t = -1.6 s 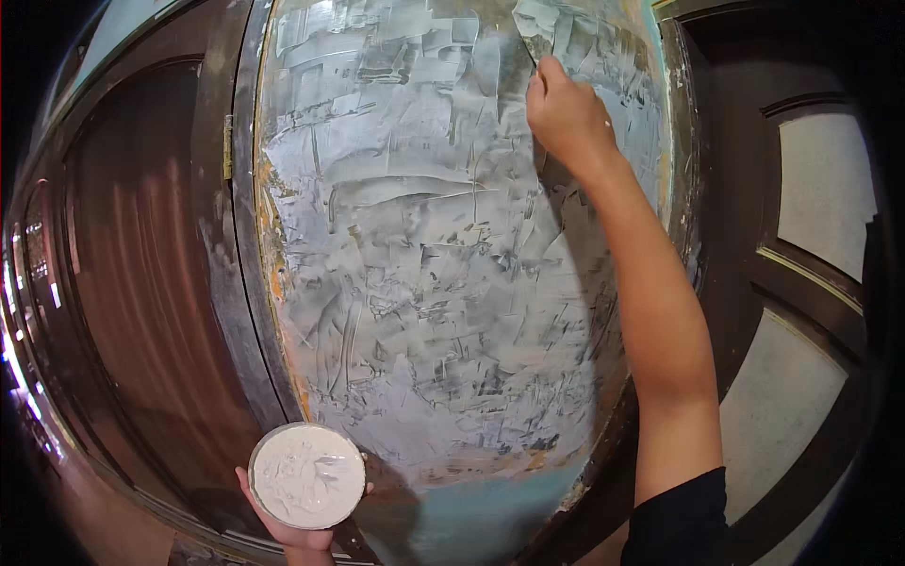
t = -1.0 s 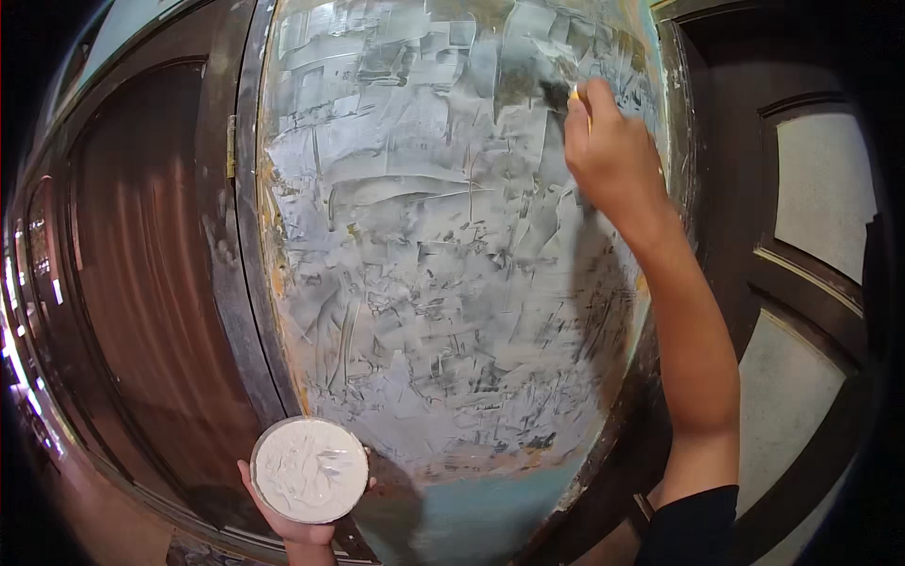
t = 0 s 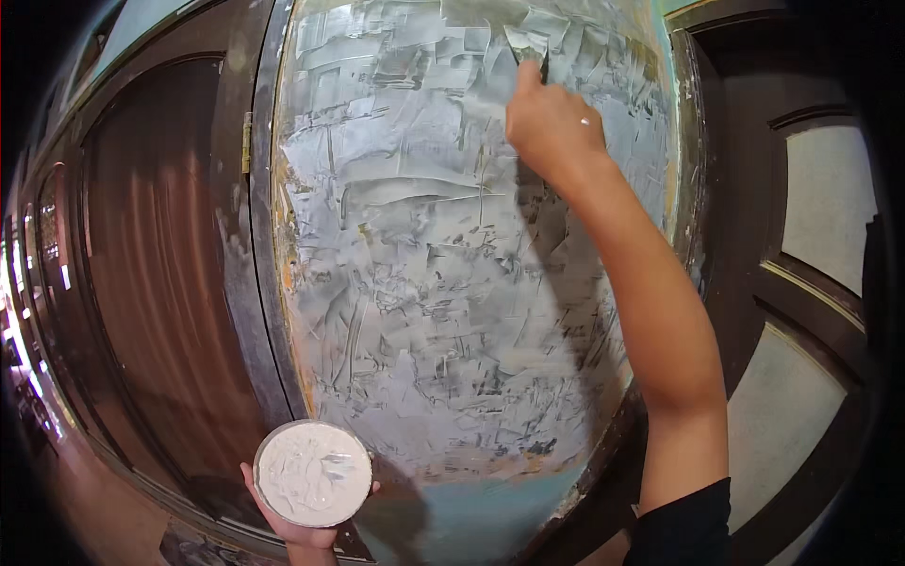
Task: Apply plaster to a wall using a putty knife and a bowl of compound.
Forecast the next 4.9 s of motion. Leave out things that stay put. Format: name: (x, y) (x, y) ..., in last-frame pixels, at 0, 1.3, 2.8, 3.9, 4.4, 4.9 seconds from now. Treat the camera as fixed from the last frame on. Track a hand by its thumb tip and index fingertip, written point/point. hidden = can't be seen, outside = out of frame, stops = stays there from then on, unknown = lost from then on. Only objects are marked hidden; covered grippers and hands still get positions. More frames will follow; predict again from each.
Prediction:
putty knife with yellow handle: (529, 54) (480, 37) (515, 167) (558, 79) (649, 89) (576, 103)
round bowl of white plaster: (314, 474) (278, 470) (305, 467) (388, 479) (378, 485) (380, 479)
left hand: (242, 466)/(295, 429) (212, 463)/(258, 429) (238, 453)/(287, 424) (308, 478)/(368, 434) (303, 487)/(356, 440) (300, 480)/(358, 433)
right hand: (523, 108)/(533, 94) (480, 69)/(493, 57) (517, 213)/(527, 195) (580, 84)/(570, 77) (665, 92)/(661, 91) (591, 93)/(611, 100)

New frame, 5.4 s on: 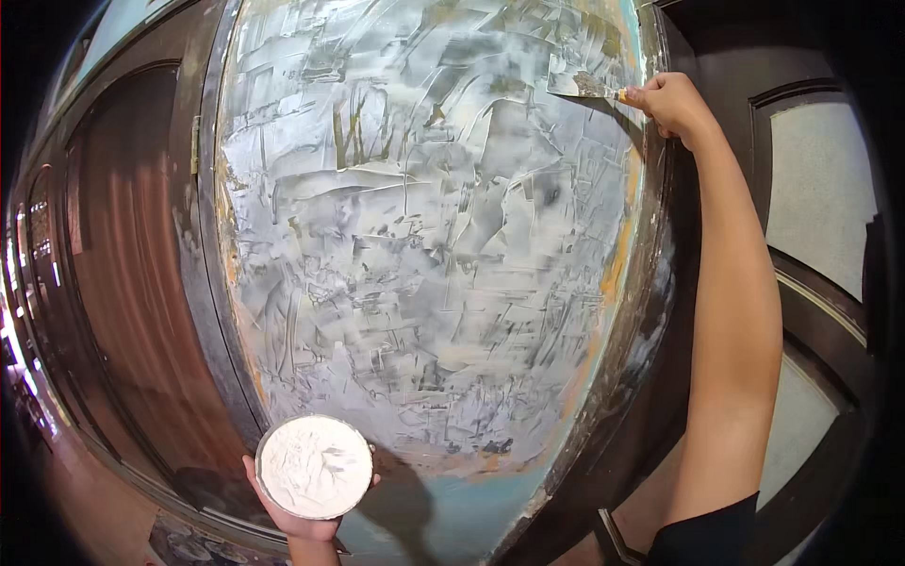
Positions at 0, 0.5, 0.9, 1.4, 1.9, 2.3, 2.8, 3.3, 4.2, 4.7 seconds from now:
putty knife with yellow handle: (602, 91) (614, 98) (534, 134) (603, 170) (493, 220) (515, 203) (514, 294) (595, 178) hidden hidden
round bowl of white plaster: (315, 467) (304, 471) (306, 466) (295, 465) (284, 462) (286, 466) (323, 467) (324, 471) (316, 465) (306, 461)
left hand: (243, 457)/(297, 420) (235, 459)/(292, 425) (234, 451)/(292, 420) (225, 446)/(277, 419) (222, 441)/(277, 416) (222, 446)/(269, 420) (254, 443)/(320, 420) (254, 454)/(309, 425) (253, 454)/(305, 422) (243, 452)/(296, 421)
right hand: (621, 89)/(645, 103) (636, 103)/(640, 116) (560, 134)/(579, 144) (628, 176)/(643, 194) (518, 241)/(539, 241) (540, 220)/(558, 221) (548, 324)/(529, 337) (638, 175)/(632, 167) (491, 115)/(465, 89) (442, 120)/(414, 103)

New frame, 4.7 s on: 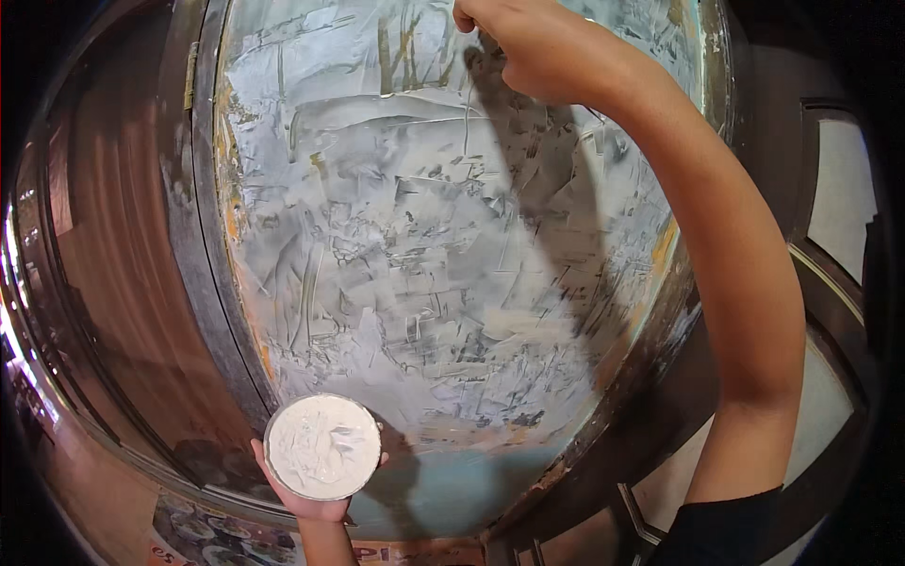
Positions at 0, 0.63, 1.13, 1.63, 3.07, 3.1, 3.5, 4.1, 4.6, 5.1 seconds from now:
putty knife with yellow handle: hidden hidden hidden hidden (455, 462) (462, 462) (534, 448) (637, 280) (608, 72) (602, 70)
round bowl of white plaster: (322, 447) (297, 456) (299, 454) (293, 456) (406, 485) (412, 486) (462, 482) (477, 487) (439, 481) (413, 491)
left hand: (250, 443)/(308, 401) (228, 455)/(278, 411) (228, 452)/(276, 410) (223, 454)/(274, 415) (331, 468)/(399, 439) (335, 467)/(405, 438) (389, 467)/(460, 436) (411, 482)/(474, 443) (363, 479)/(428, 433) (340, 488)/(404, 445)
right hand: (512, 52)/(477, 30) (425, 22)/(394, 13) outside (454, 13)/(434, 12) (503, 444)/(497, 441) (503, 450)/(499, 443) (578, 449)/(565, 447) (664, 306)/(668, 284) (657, 85)/(645, 81) (646, 84)/(636, 81)

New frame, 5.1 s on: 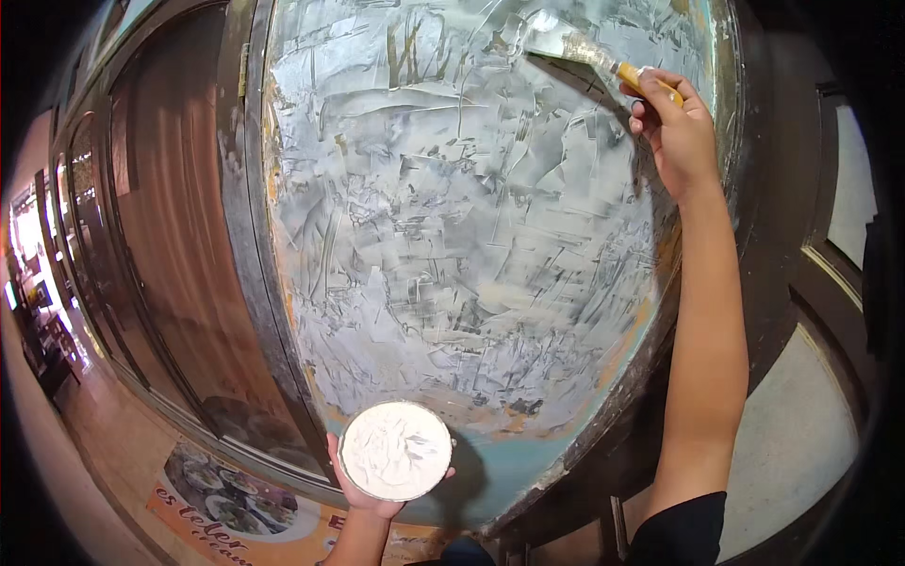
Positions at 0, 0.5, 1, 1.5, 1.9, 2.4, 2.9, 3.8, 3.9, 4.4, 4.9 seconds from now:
putty knife with yellow handle: (601, 59) (632, 62) (621, 75) (604, 67) (615, 61) (654, 126) (549, 46) (650, 137) (666, 164) (640, 146) (503, 10)
round bowl of white plaster: (396, 451) (405, 442) (404, 439) (408, 441) (399, 441) (410, 438) (386, 444) stops
left hand: (328, 433)/(398, 407) (339, 422)/(406, 400) (341, 416)/(407, 396) (342, 415)/(411, 396) (334, 418)/(404, 398) (344, 414)/(416, 394) (318, 426)/(388, 401) (316, 429)/(386, 403) (316, 428)/(384, 401) (321, 428)/(392, 404) (314, 427)/(382, 401)
right hand: (644, 71)/(639, 70) (669, 79)/(663, 77) (660, 81)/(658, 80) (646, 77)/(647, 75) (664, 77)/(663, 76) (689, 139)/(688, 136) (593, 51)/(600, 55) (675, 156)/(663, 164) (690, 188)/(676, 199) (669, 170)/(658, 184) (554, 18)/(560, 46)

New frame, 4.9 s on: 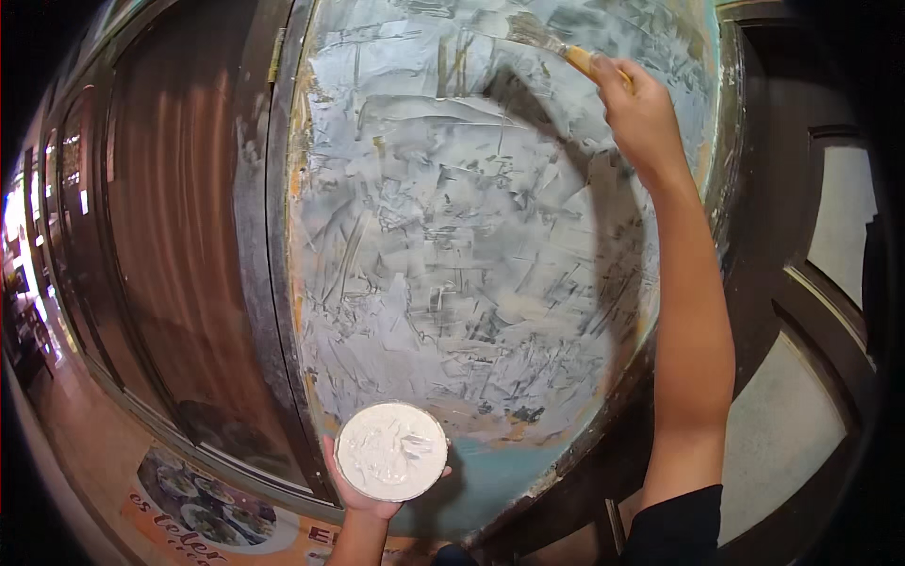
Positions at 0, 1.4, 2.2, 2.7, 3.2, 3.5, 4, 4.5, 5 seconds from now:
putty knife with yellow handle: (549, 42) (608, 30) (580, 21) (574, 54) (535, 54) (615, 79) (495, 454) (528, 465) (534, 460)
round bowl of white plaster: (392, 451) (381, 444) (378, 423) (359, 429) (350, 437) (371, 435) (420, 462) (445, 469) (471, 475)
left hand: (321, 436)/(390, 408) (314, 433)/(376, 403) (295, 408)/(377, 376) (279, 416)/(356, 381) (272, 424)/(349, 387) (290, 421)/(368, 388) (342, 438)/(415, 414) unknown
right hand: (596, 59)/(591, 81) (643, 41)/(647, 72) (621, 28)/(627, 59) (606, 53)/(632, 85) (576, 54)/(609, 85) (647, 88)/(660, 123) (542, 438)/(531, 445) (575, 472)/(566, 455) (589, 456)/(570, 451)

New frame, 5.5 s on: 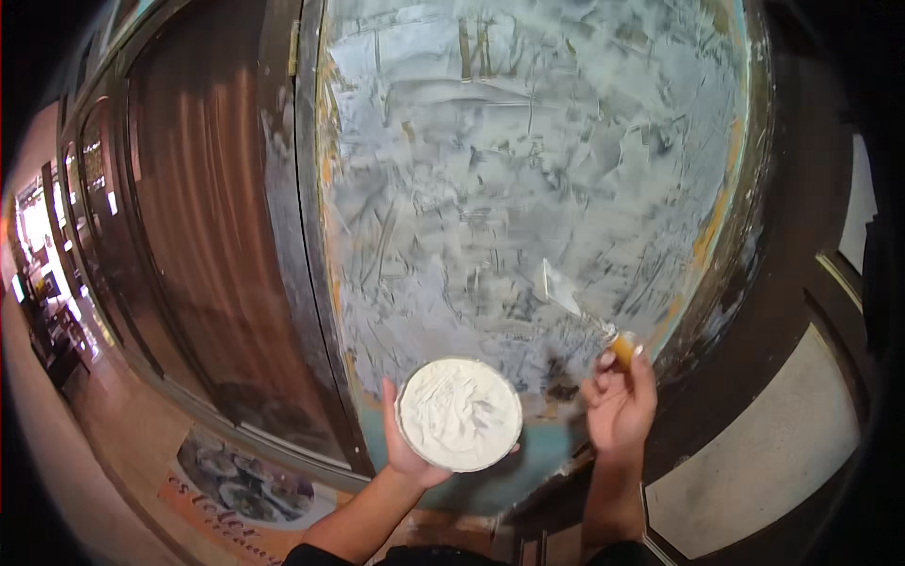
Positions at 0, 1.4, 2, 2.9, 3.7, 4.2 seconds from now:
putty knife with yellow handle: (597, 321) (566, 85) (528, 63) (525, 94) (549, 144) (536, 123)
round bowl of white plaster: (458, 415) (375, 391) (371, 397) (370, 404) (367, 403) (362, 403)
left hand: (380, 377)/(471, 364) (316, 350)/(393, 351) (312, 358)/(385, 357) (315, 365)/(384, 362) (311, 364)/(377, 361) (303, 366)/(370, 360)
right hand: (634, 349)/(619, 338) (592, 120)/(603, 130) (552, 113)/(542, 74) (536, 148)/(534, 107) (549, 194)/(551, 152) (549, 180)/(543, 137)

